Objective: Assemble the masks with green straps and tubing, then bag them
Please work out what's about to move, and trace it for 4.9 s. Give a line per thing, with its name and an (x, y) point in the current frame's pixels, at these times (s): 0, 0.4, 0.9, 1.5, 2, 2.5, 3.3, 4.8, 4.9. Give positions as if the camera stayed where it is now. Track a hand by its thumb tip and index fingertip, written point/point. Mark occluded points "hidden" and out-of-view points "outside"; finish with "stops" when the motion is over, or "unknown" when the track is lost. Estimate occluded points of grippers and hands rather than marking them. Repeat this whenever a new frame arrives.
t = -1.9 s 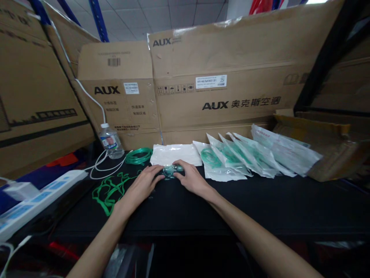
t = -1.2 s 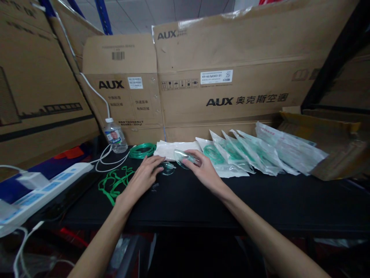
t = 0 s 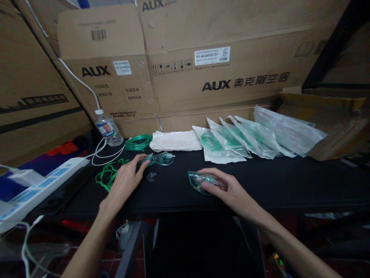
clear green oxygen mask: (201, 182) (201, 183) (200, 183) (201, 183) (197, 182) (194, 180) (194, 185) (192, 188) (192, 188)
small metal nose clip: (152, 175) (152, 175) (152, 175) (152, 175) (166, 178) (182, 180) (184, 182) (184, 185) (184, 185)
left hand: (150, 162)/(149, 158) (145, 164)/(142, 153) (141, 163)/(145, 152) (156, 181)/(156, 169) (167, 177)/(169, 168) (186, 186)/(187, 176) (183, 186)/(189, 176) (183, 186)/(185, 183) (183, 186)/(185, 183)
right hand: (202, 185)/(197, 176) (202, 186)/(197, 176) (202, 186)/(196, 176) (202, 186)/(197, 176) (200, 187)/(195, 174) (192, 186)/(190, 177) (191, 189)/(190, 184) (191, 191)/(190, 190) (190, 191)/(190, 190)

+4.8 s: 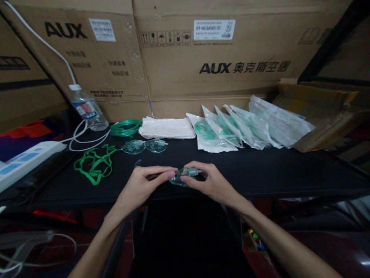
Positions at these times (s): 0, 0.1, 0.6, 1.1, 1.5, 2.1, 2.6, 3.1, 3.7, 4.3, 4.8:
clear green oxygen mask: (183, 176) (183, 176) (183, 176) (183, 175) (186, 166) (180, 166) (179, 166) (178, 167) (176, 166) (176, 166) (175, 168)
small metal nose clip: (175, 173) (175, 173) (175, 173) (175, 172) (175, 163) (175, 157) (176, 157) (175, 158) stops
left hand: (173, 174)/(176, 171) (174, 174)/(176, 171) (175, 176)/(177, 171) (174, 174)/(176, 171) (175, 167)/(175, 165) (174, 158)/(175, 151) (173, 160)/(173, 151) (173, 159)/(174, 155) (173, 159)/(171, 155) (173, 160)/(170, 155) (171, 159)/(172, 158)
right hand: (182, 179)/(181, 178) (181, 179)/(181, 178) (182, 179)/(181, 178) (182, 181)/(179, 174) (184, 176)/(182, 162) (185, 168)/(185, 153) (181, 165)/(181, 165) (180, 163)/(175, 160) (180, 165)/(173, 161) stops

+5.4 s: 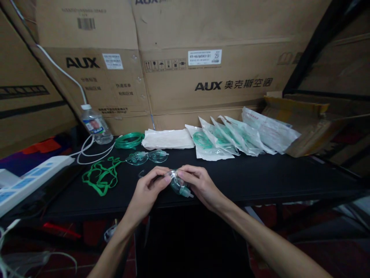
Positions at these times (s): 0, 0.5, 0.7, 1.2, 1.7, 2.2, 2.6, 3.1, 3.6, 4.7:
clear green oxygen mask: (180, 184) (181, 185) (181, 184) (181, 181) (177, 175) (179, 177) (180, 179) (181, 178) (181, 179) (184, 180)
small metal nose clip: (173, 175) (172, 178) (172, 180) (172, 181) (175, 185) (174, 185) (174, 187) (176, 186) stops
left hand: (171, 177)/(171, 182) (169, 181)/(170, 186) (169, 182)/(171, 186) (169, 184)/(171, 188) (169, 187)/(174, 185) (170, 187)/(173, 187) (169, 190)/(171, 191) (172, 188)/(175, 188) (169, 186)/(174, 186) (172, 188)/(175, 190)
right hand: (177, 174)/(174, 178) (173, 182)/(173, 182) (173, 181)/(174, 183) (174, 183)/(173, 184) (178, 187)/(175, 188) (178, 188)/(176, 189) (176, 191)/(178, 192) (180, 188)/(179, 190) (179, 187)/(179, 188) (179, 187)/(179, 186)

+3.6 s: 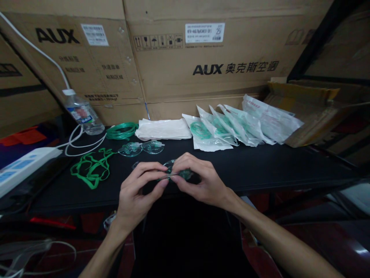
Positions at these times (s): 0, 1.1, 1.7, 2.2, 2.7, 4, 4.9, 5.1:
clear green oxygen mask: (176, 171) (179, 173) (169, 169) (169, 167) (170, 170) (175, 190) (178, 195) (178, 193)
small metal nose clip: (169, 176) (169, 177) (165, 163) (168, 164) (167, 164) (165, 179) (169, 185) (169, 185)
left hand: (163, 178)/(168, 178) (166, 181)/(169, 183) (161, 164)/(162, 161) (165, 165)/(166, 163) (165, 166)/(163, 166) (161, 175)/(161, 193) (164, 184)/(167, 194) (164, 186)/(166, 196)
right hand: (173, 180)/(174, 181) (173, 180)/(173, 179) (169, 169)/(165, 165) (174, 167)/(166, 166) (171, 169)/(166, 166) (166, 181)/(172, 183) (170, 189)/(172, 196) (172, 189)/(173, 198)

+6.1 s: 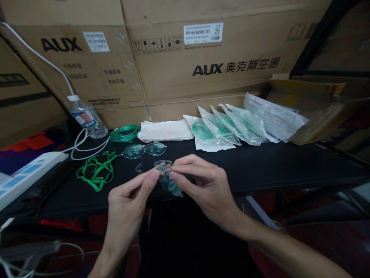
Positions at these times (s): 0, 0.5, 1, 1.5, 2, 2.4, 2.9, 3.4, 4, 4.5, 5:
clear green oxygen mask: (168, 178) (167, 176) (168, 176) (167, 178) (169, 179) (170, 181) (172, 182) (174, 184) (177, 178) (170, 168) (168, 164)
small metal nose clip: (164, 172) (166, 170) (167, 170) (166, 171) (165, 171) (167, 173) (169, 174) (169, 190) (170, 182) (166, 164) (167, 164)
left hand: (156, 173)/(158, 167) (158, 175)/(159, 170) (160, 177)/(158, 172) (159, 177)/(158, 171) (159, 176)/(158, 173) (162, 176)/(161, 172) (166, 177)/(168, 165) (160, 195)/(165, 183) (161, 185)/(166, 185) (161, 164)/(161, 161) (164, 166)/(164, 164)
right hand: (172, 178)/(164, 175) (175, 177)/(165, 178) (176, 176)/(166, 177) (175, 178)/(161, 179) (172, 178)/(161, 175) (171, 177)/(166, 175) (173, 177)/(168, 177) (173, 197)/(169, 195) (174, 187)/(171, 187) (171, 169)/(168, 168) (170, 165)/(165, 165)

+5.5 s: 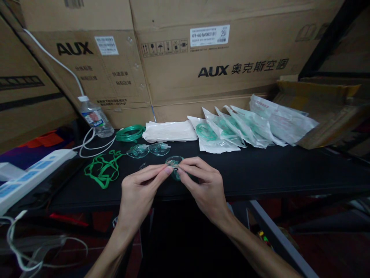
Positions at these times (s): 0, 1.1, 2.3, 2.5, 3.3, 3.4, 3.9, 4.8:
clear green oxygen mask: (175, 168) (178, 179) (181, 195) (182, 195) (184, 174) (184, 175) (183, 177) (194, 167)
small metal nose clip: (175, 168) (175, 172) (175, 181) (176, 182) (175, 170) (174, 172) (179, 169) (187, 165)
left hand: (172, 171)/(172, 169) (172, 174)/(171, 173) (171, 181)/(173, 189) (172, 180)/(171, 189) (178, 171)/(179, 173) (178, 172)/(180, 174) (178, 172)/(180, 178) (122, 155)/(121, 149)
right hand: (180, 171)/(171, 170) (179, 178)/(172, 177) (179, 182)/(177, 187) (180, 181)/(178, 186) (175, 174)/(170, 170) (173, 179)/(169, 174) (174, 183)/(169, 175) (188, 174)/(185, 162)

